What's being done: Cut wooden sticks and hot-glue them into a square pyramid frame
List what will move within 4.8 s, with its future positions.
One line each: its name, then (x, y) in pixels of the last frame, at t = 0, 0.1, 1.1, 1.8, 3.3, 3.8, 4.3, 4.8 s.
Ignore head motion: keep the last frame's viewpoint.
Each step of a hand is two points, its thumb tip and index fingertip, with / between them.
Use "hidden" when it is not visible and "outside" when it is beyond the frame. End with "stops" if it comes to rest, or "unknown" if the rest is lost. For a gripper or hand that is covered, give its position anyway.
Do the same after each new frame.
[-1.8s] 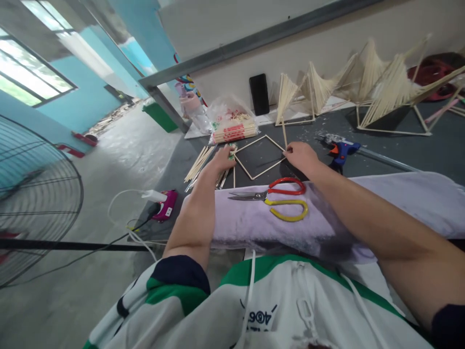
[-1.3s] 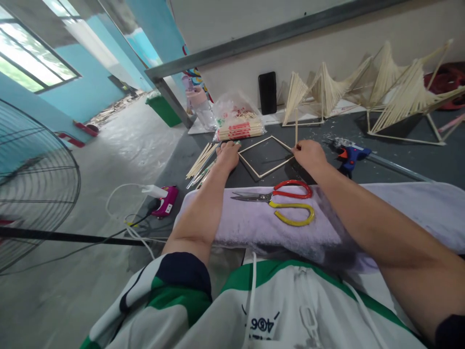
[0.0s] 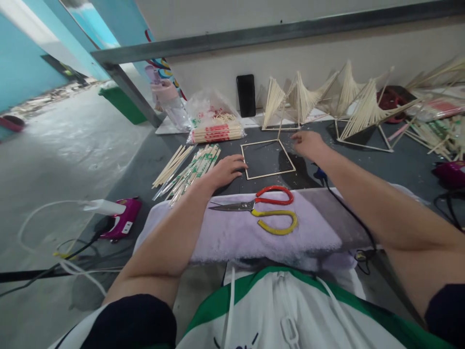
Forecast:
left hand: (240, 173)/(247, 170) (241, 173)/(248, 171) (210, 156)/(214, 156) (167, 153)/(169, 159) (185, 173)/(188, 168) (208, 180)/(211, 176) (225, 165)/(222, 167) (225, 157)/(222, 161)
right hand: (296, 146)/(291, 140) (295, 153)/(291, 147) (300, 154)/(294, 148) (350, 114)/(342, 105) (296, 217)/(288, 209) (294, 215)/(285, 208) (293, 211)/(284, 201) (338, 180)/(329, 169)

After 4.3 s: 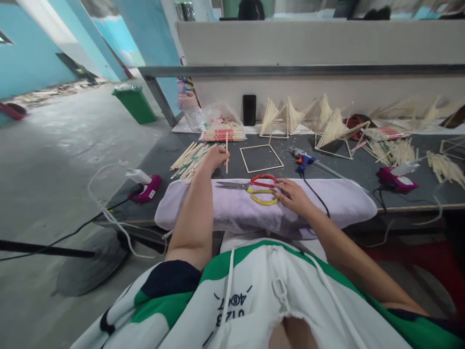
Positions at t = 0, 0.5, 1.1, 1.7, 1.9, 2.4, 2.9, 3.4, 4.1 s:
single wooden stick: (227, 153) (224, 149) (228, 151) (232, 152) (233, 152) (235, 152) stops
blue hot glue gun: (303, 160) (303, 160) (302, 156) (312, 139) (304, 149) (278, 168) (273, 176) stops
left hand: (228, 157)/(226, 158) (229, 151)/(227, 154) (233, 152)/(230, 155) (236, 154)/(234, 156) (237, 153)/(234, 155) (240, 149)/(237, 155) (242, 151)/(240, 156) stops
right hand: (276, 193)/(270, 187) (309, 172)/(304, 166) (300, 161)/(304, 164) (303, 151)/(313, 147) (293, 159)/(297, 153) (267, 179)/(270, 176) (262, 185)/(268, 184) stops

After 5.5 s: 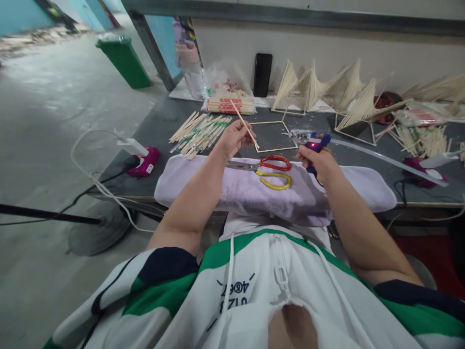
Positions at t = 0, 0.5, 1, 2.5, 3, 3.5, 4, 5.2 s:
single wooden stick: (245, 124) (241, 126) (242, 126) (246, 129) (247, 131) (249, 131) (255, 131) (255, 130)
blue hot glue gun: (315, 143) (318, 146) (320, 149) (324, 148) stops
left hand: (251, 124)/(249, 128) (248, 128)/(245, 130) (248, 128)/(247, 131) (255, 138)/(251, 136) (254, 140)/(251, 138) (256, 138)/(255, 137) (258, 139)/(258, 142) (257, 141)/(258, 143)

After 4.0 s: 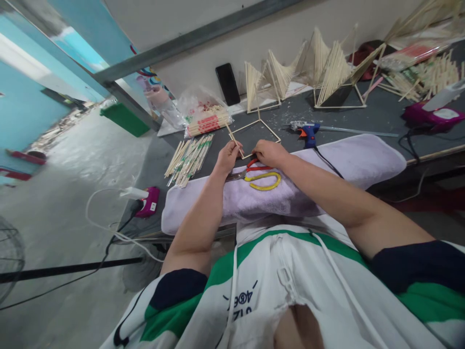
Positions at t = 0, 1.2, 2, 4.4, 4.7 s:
right hand: (256, 152)/(251, 155) (256, 152)/(251, 155) (256, 153)/(251, 155) (270, 153)/(276, 171) (262, 145)/(259, 146)

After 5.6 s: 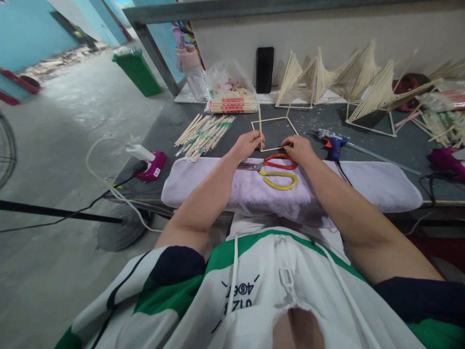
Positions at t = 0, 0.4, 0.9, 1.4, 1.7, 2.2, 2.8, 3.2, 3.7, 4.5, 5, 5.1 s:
left hand: (262, 139)/(263, 142) (261, 140)/(263, 142) (262, 140)/(263, 143) (262, 140)/(263, 143) (261, 144)/(264, 144) (261, 151)/(263, 148) (261, 153)/(263, 149) (262, 145)/(263, 144) stops

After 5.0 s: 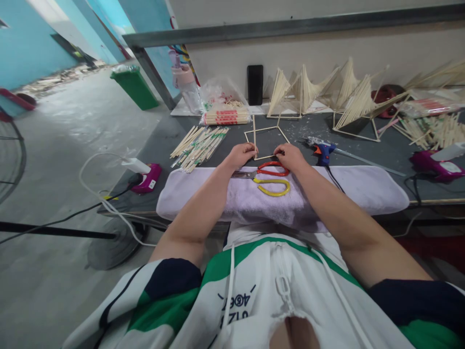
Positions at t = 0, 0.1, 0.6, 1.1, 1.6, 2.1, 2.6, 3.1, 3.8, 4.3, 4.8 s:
right hand: (278, 155)/(272, 155) (278, 155)/(272, 155) (278, 155)/(273, 156) (279, 156)/(273, 155) (279, 155)/(272, 155) (279, 155)/(273, 155) (279, 155)/(273, 155) (279, 155)/(273, 155) (279, 155)/(273, 155) (279, 155)/(273, 155) (288, 144)/(282, 142)

